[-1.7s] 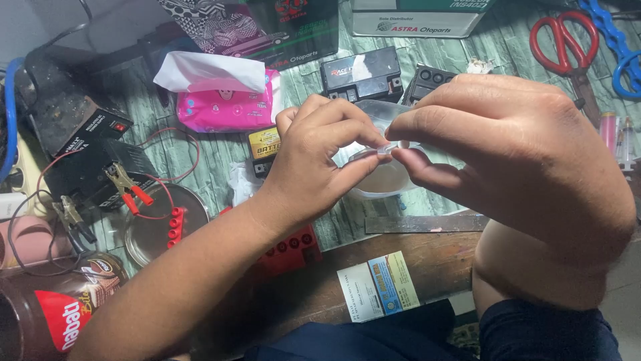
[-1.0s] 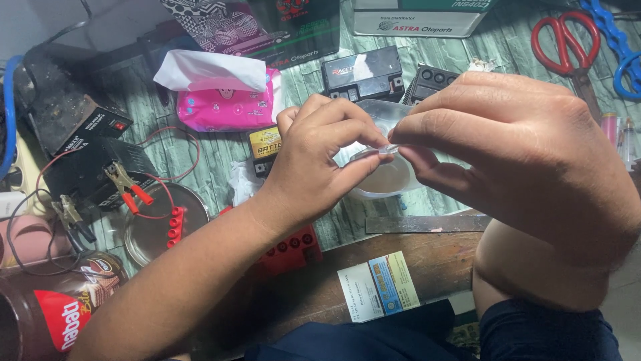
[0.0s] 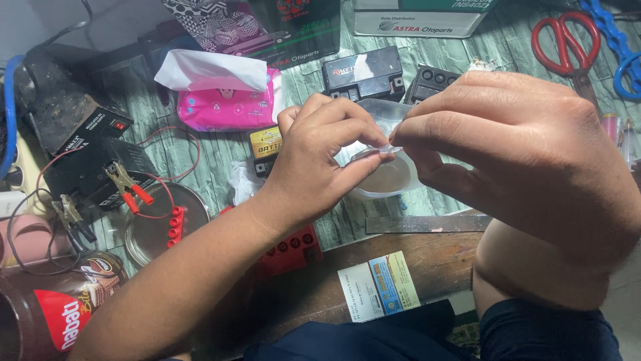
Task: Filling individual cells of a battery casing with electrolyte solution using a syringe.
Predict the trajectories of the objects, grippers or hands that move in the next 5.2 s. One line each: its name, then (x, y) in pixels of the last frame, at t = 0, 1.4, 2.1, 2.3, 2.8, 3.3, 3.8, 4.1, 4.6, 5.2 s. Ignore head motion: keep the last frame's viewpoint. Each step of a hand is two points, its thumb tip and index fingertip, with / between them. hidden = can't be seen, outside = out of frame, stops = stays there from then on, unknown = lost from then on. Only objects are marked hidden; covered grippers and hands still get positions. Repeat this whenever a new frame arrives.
right hand: (402, 139)/(405, 140) (394, 140)/(409, 140) (395, 133)/(408, 134) (396, 132)/(408, 135) (399, 129)/(414, 141) (392, 138)/(413, 145) (399, 140)/(417, 144) (397, 138)/(414, 138) (393, 140)/(410, 125) (402, 133)/(424, 110)

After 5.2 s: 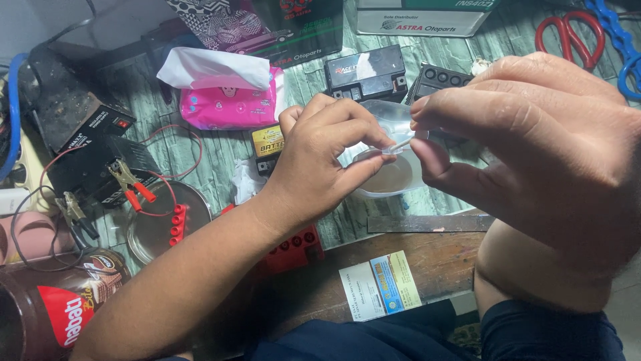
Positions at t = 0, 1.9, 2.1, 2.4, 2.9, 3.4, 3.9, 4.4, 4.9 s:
clear syringe with white plunger: (385, 151) (336, 123) (222, 158) (127, 226) (236, 271) (249, 258) (242, 264) stops
left hand: (394, 159)/(389, 152) (352, 142)/(339, 130) (251, 180)/(237, 156) (167, 247)/(137, 228) (236, 295)/(234, 272) (246, 272)/(252, 258) (251, 269)/(254, 254) (252, 267)/(257, 255) (255, 266)/(257, 260)
right hand: (406, 131)/(427, 108) (538, 58)/(573, 15) unknown

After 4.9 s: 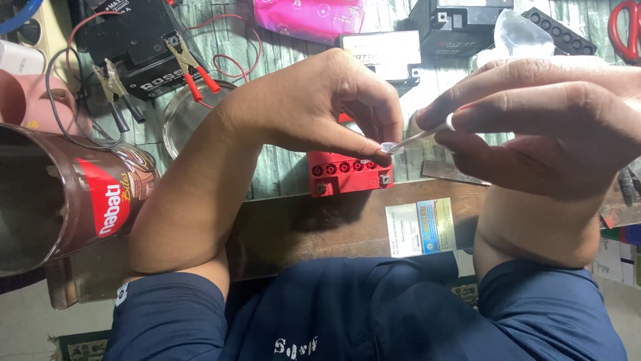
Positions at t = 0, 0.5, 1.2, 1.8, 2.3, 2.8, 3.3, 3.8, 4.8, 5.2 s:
right hand: (433, 138)/(462, 114) (427, 151)/(439, 136) (423, 151)/(431, 137) (421, 140)/(430, 124) (427, 145)/(431, 128) (424, 141)/(431, 129) (421, 142)/(429, 130) (415, 141)/(426, 131) (405, 135)/(421, 139) (405, 134)/(418, 142)

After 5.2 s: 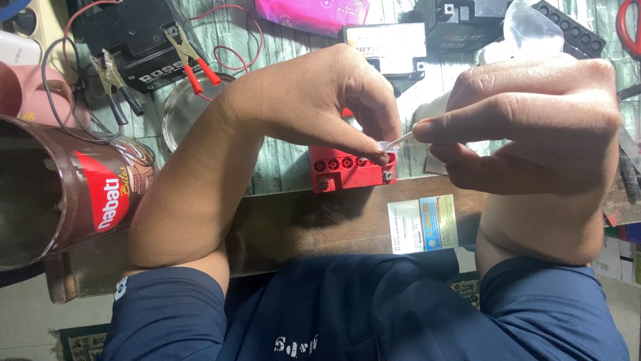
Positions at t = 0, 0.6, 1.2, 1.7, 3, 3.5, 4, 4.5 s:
right hand: (412, 129)/(425, 137) (425, 123)/(419, 134) (424, 128)/(420, 135) (424, 135)/(417, 137) (422, 143)/(414, 141) (417, 139)/(412, 143) (418, 132)/(413, 146) (419, 142)/(412, 145)

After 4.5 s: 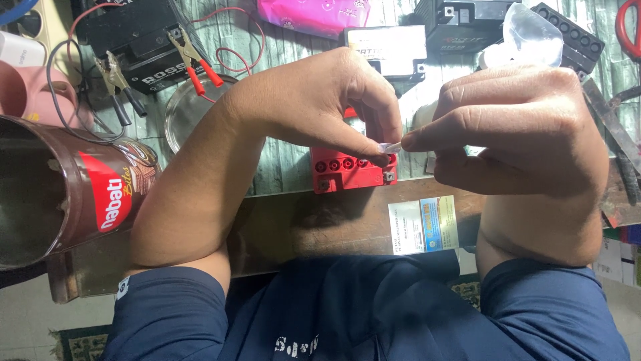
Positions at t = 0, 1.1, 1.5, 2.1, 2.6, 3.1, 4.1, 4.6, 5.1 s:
right hand: (418, 142)/(411, 146) (417, 138)/(410, 150) (416, 157)/(407, 150) (417, 136)/(406, 147) (417, 136)/(404, 147) (416, 137)/(402, 148) stops

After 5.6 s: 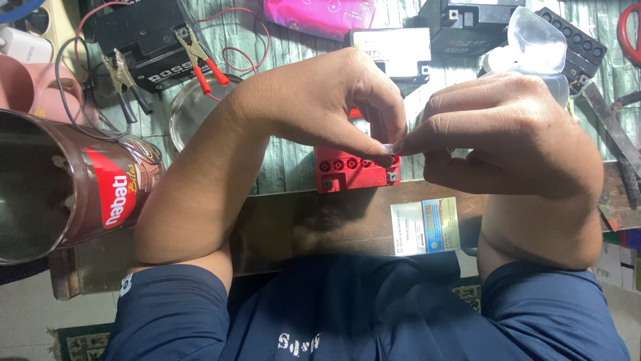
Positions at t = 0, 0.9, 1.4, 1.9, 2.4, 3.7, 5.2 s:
clear syringe with white plunger: (388, 148) (401, 147) (474, 157) (622, 108) (632, 69) (541, 62) (543, 66)
left hand: (387, 153)/(395, 151) (407, 163)/(416, 151) (481, 163)/(481, 142) outside (618, 78)/outside (536, 76)/(545, 58) (529, 77)/(534, 67)
right hand: (421, 133)/(406, 152) (430, 154)/(413, 147) (453, 170)/(495, 166) (613, 156)/(638, 122) (619, 84)/outside (555, 70)/(587, 54) (565, 67)/(590, 48)

